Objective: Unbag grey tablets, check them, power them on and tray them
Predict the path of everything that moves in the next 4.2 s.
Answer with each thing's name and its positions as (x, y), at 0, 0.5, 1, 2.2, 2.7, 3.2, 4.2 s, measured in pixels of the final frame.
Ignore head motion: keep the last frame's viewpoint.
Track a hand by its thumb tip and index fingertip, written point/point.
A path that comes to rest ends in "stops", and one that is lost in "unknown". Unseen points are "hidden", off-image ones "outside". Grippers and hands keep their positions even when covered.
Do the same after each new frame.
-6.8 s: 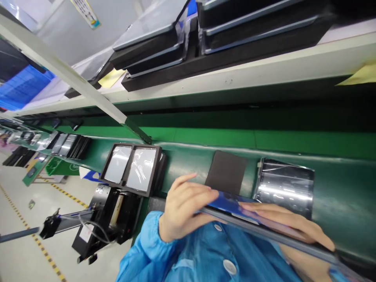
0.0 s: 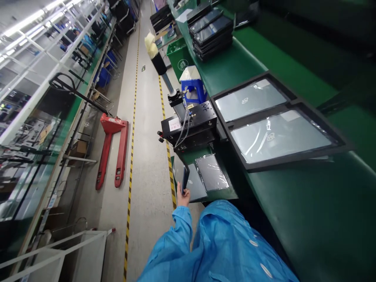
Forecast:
grey tablet in clear bag: (181, 175) (286, 225) outside hidden hidden hidden hidden
black foam sheet: (186, 179) (336, 218) outside hidden outside stops
left hand: (184, 179)/(187, 180) (257, 227)/(248, 201) outside unknown

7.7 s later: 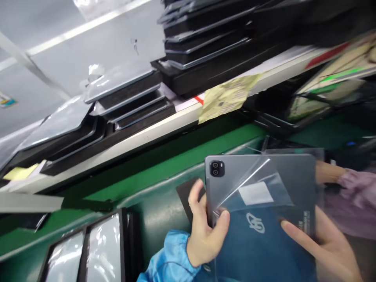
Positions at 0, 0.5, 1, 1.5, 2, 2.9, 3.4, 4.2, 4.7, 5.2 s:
grey tablet in clear bag: (261, 219) (301, 212) outside outside outside outside outside stops
left hand: (225, 213)/(204, 180) (276, 195)/(251, 168) (354, 150)/(312, 134) (364, 144)/(332, 130) (367, 142)/(336, 126) outside/(349, 116) outside/(359, 117) (303, 158)/(282, 155) (309, 157)/(288, 154) (303, 162)/(283, 157)
right hand: (275, 216)/(279, 198) (375, 220)/outside outside outside outside outside outside outside outside outside

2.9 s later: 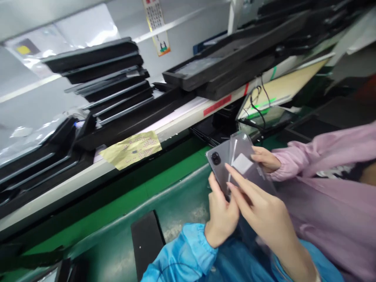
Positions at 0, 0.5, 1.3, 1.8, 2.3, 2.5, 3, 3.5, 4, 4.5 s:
grey tablet in clear bag: (244, 180) (334, 105) (334, 105) (334, 105) (334, 105) (334, 105) (234, 176) (167, 215) outside outside
left hand: (235, 187)/(218, 168) (235, 183)/(226, 168) (205, 200)/(200, 193) (207, 200)/(202, 193) (206, 204)/(201, 196) (210, 202)/(205, 194) (207, 182)/(192, 172) (138, 249)/(140, 240) outside outside
right hand: (235, 190)/(227, 171) (271, 156)/(248, 142) (305, 128)/(310, 112) (322, 129)/(321, 106) (303, 145)/(279, 133) (267, 186)/(254, 170) (239, 197)/(220, 202) (183, 220)/(178, 192) outside outside

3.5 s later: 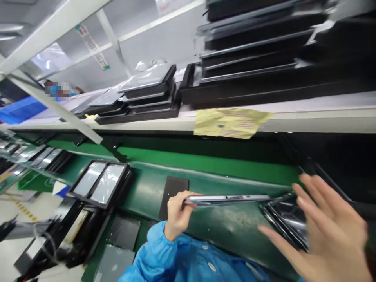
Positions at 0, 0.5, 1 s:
grey tablet in clear bag: (229, 200) (174, 226) (165, 235)
left hand: (194, 203)/(197, 198) (114, 222)/(115, 203) (106, 219)/(104, 223)
right hand: (264, 225)/(305, 206) (155, 220)/(146, 213) (130, 222)/(126, 213)

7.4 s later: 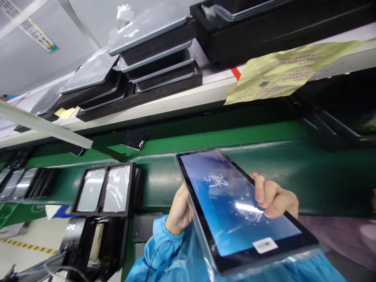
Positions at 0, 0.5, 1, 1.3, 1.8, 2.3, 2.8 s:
grey tablet in clear bag: (238, 205) (270, 218) (239, 202) (222, 192) (233, 206) (215, 205) (200, 194)

